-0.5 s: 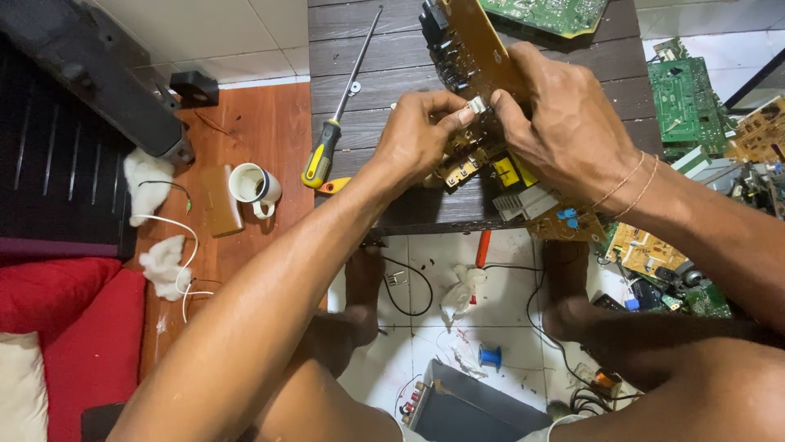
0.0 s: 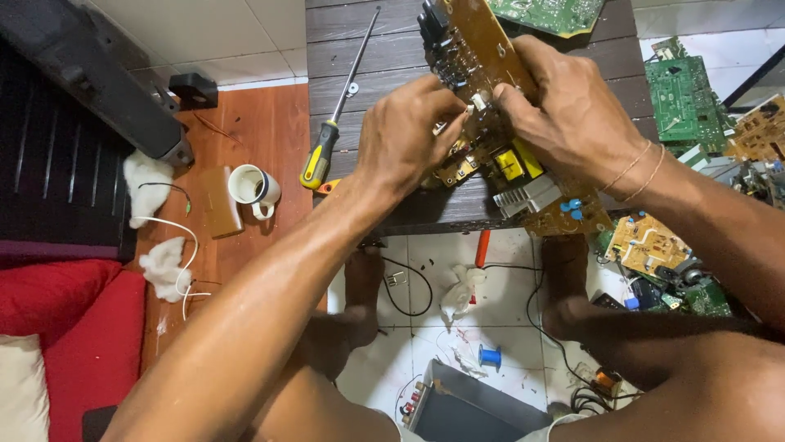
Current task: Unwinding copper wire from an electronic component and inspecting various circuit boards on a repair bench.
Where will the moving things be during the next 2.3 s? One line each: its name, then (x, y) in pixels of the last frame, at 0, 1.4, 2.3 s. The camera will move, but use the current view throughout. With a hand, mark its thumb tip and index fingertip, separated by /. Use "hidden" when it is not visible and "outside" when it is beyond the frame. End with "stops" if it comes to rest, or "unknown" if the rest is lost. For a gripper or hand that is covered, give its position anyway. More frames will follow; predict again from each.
large brown circuit board with yellow transformer: (508, 120) (529, 120) (550, 100)
left hand: (460, 118)/(457, 117) (470, 107)/(464, 106) (435, 102)/(422, 83)
right hand: (504, 86)/(506, 75) (527, 83)/(513, 65) (570, 68)/(556, 43)

